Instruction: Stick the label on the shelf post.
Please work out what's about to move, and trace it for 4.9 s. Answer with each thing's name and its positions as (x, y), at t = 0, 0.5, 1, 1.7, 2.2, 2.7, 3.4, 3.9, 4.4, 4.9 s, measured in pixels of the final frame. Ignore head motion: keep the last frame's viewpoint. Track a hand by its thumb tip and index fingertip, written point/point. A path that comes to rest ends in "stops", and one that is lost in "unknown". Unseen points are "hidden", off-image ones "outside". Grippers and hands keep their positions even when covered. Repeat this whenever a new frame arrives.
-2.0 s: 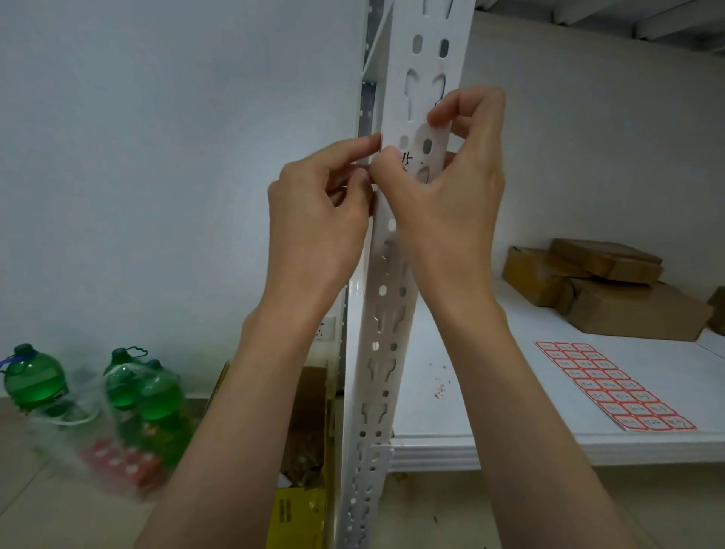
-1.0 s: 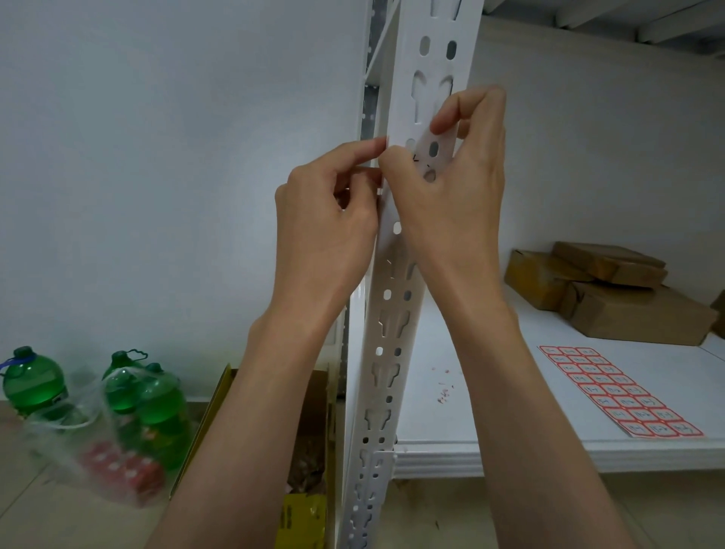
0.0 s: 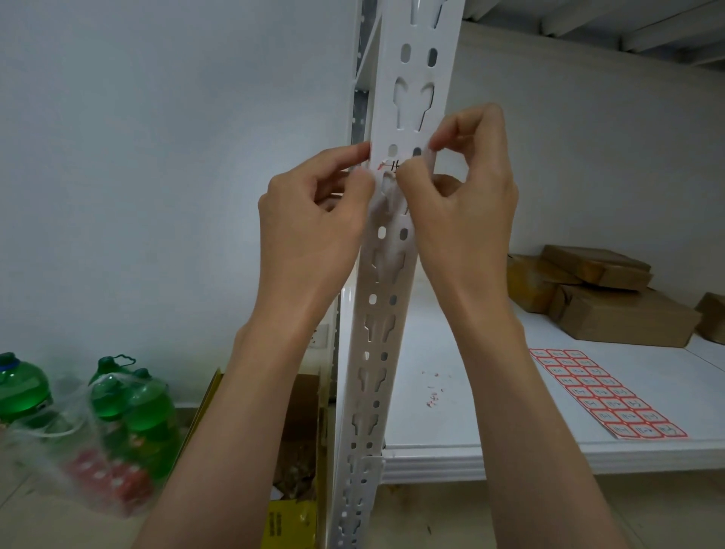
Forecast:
left hand: (355, 166)/(371, 140) (377, 169)/(388, 185) (384, 161)/(393, 180) (386, 149)/(399, 181) (396, 140)/(396, 173) (397, 146)/(402, 175) (401, 139)/(407, 170) stops
right hand: (405, 154)/(438, 136) (416, 155)/(428, 133) (415, 160)/(418, 147) (419, 168)/(395, 178) (413, 168)/(393, 184) stops

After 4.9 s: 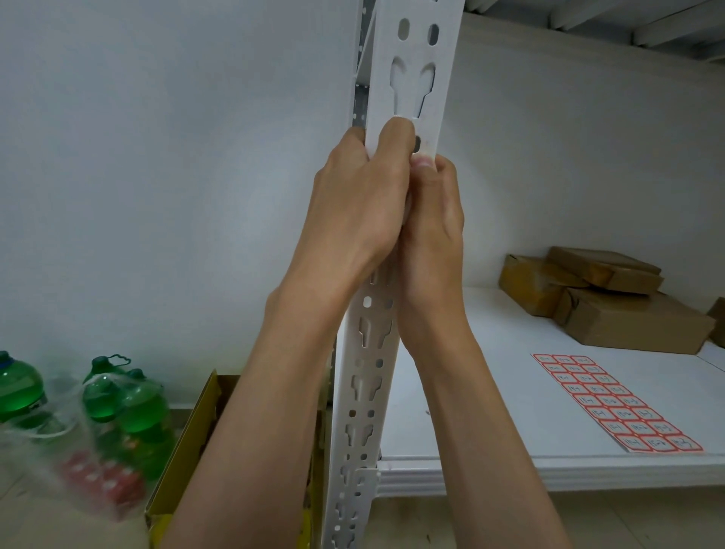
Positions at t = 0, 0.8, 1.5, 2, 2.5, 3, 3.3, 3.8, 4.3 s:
left hand: (399, 127)/(402, 162) (393, 133)/(403, 165) (356, 121)/(389, 170) (362, 124)/(387, 176) (360, 134)/(388, 182) (355, 133)/(389, 177) (359, 133)/(386, 185) (368, 132)/(391, 191) (367, 125)/(400, 185)
right hand: (416, 157)/(390, 180) (417, 156)/(392, 171) (396, 148)/(405, 146) (398, 145)/(401, 149) (415, 157)/(404, 159) (399, 147)/(405, 141) (395, 148)/(395, 142) (405, 167)/(395, 159) (397, 148)/(396, 142)

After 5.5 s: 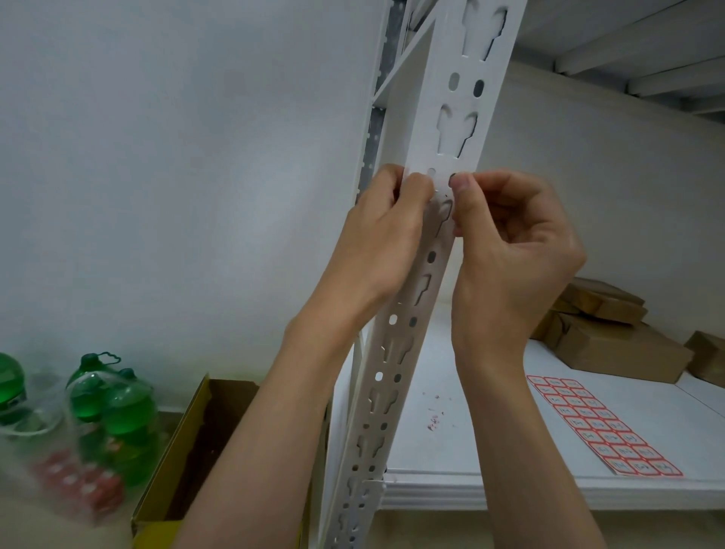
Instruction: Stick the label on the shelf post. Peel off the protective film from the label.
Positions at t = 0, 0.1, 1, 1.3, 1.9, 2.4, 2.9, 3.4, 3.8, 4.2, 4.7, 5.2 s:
left hand: (425, 166)/(430, 200) (422, 167)/(431, 198) (404, 175)/(423, 201) (404, 176)/(422, 201) (409, 194)/(421, 211) (381, 139)/(411, 133) (562, 264)/(568, 251) (440, 395)/(456, 395) (452, 407)/(444, 396) (460, 403)/(450, 390) (452, 380)/(461, 385) (471, 383)/(473, 384)
right hand: (469, 172)/(475, 174) (470, 174)/(474, 178) (467, 191)/(483, 198) (465, 190)/(482, 197) (464, 190)/(479, 196) (466, 188)/(469, 191) (523, 250)/(494, 244) (478, 397)/(478, 397) (467, 397)/(474, 404) (472, 391)/(471, 394) (482, 384)/(464, 388) (499, 370)/(489, 371)

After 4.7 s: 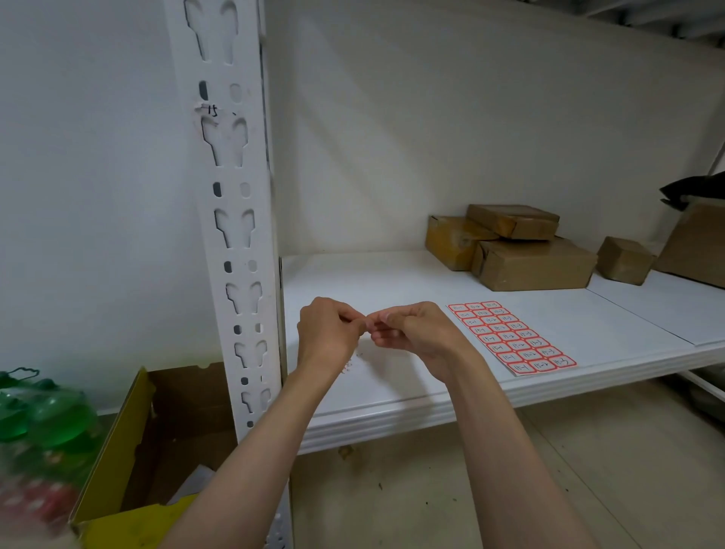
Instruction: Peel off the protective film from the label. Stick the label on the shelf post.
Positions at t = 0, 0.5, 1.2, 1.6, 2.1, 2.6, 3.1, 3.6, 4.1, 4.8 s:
left hand: (359, 322)/(367, 325) (375, 321)/(376, 321) (393, 340)/(379, 337) (379, 337)/(371, 338) (385, 235)/(381, 243) (187, 80)/(170, 60) (196, 105)/(223, 121) (205, 105)/(253, 129) (214, 117)/(253, 132) (215, 105)/(249, 139)
right hand: (387, 320)/(370, 327) (400, 303)/(391, 306) (406, 298)/(397, 299) (385, 281)/(386, 281) (383, 172)/(370, 163) (236, 100)/(234, 77) (210, 101)/(259, 65) (216, 102)/(257, 64) (216, 104)/(258, 66) (220, 108)/(254, 66)

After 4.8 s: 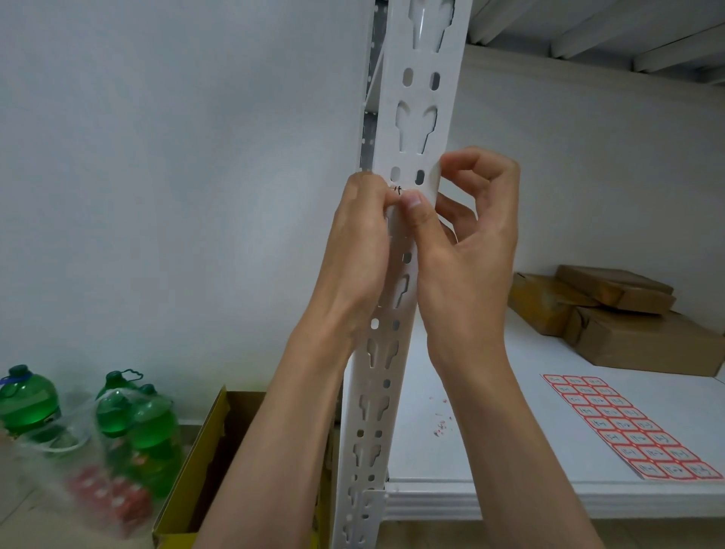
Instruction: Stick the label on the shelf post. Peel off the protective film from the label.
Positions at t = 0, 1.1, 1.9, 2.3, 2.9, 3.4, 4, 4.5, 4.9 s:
left hand: (396, 184)/(410, 210) (391, 181)/(409, 210) (388, 183)/(406, 211) (395, 184)/(410, 212) (393, 186)/(404, 212) (390, 183)/(405, 211) (339, 160)/(357, 146) (460, 165)/(460, 149) (541, 295)/(530, 303)
right hand: (404, 189)/(445, 157) (403, 186)/(440, 155) (405, 187)/(438, 157) (404, 187)/(437, 156) (404, 189)/(433, 158) (405, 187)/(433, 160) (428, 191)/(437, 155) (486, 194)/(490, 163) (536, 286)/(527, 262)

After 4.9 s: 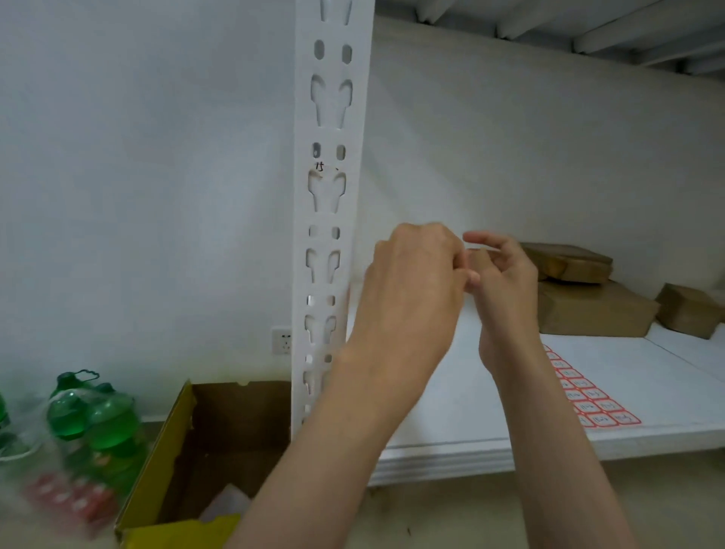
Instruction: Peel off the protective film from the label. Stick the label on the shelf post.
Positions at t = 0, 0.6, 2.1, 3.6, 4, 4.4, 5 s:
left hand: (470, 266)/(460, 274) (426, 329)/(426, 333) (286, 154)/(310, 134) (282, 163)/(305, 189) (282, 160)/(305, 189) (283, 163)/(311, 189) (286, 162)/(314, 188)
right hand: (471, 259)/(463, 237) (450, 279)/(441, 261) (322, 163)/(339, 162) (319, 158)/(326, 159) (315, 155)/(320, 155) (332, 170)/(318, 182) (326, 157)/(312, 172)

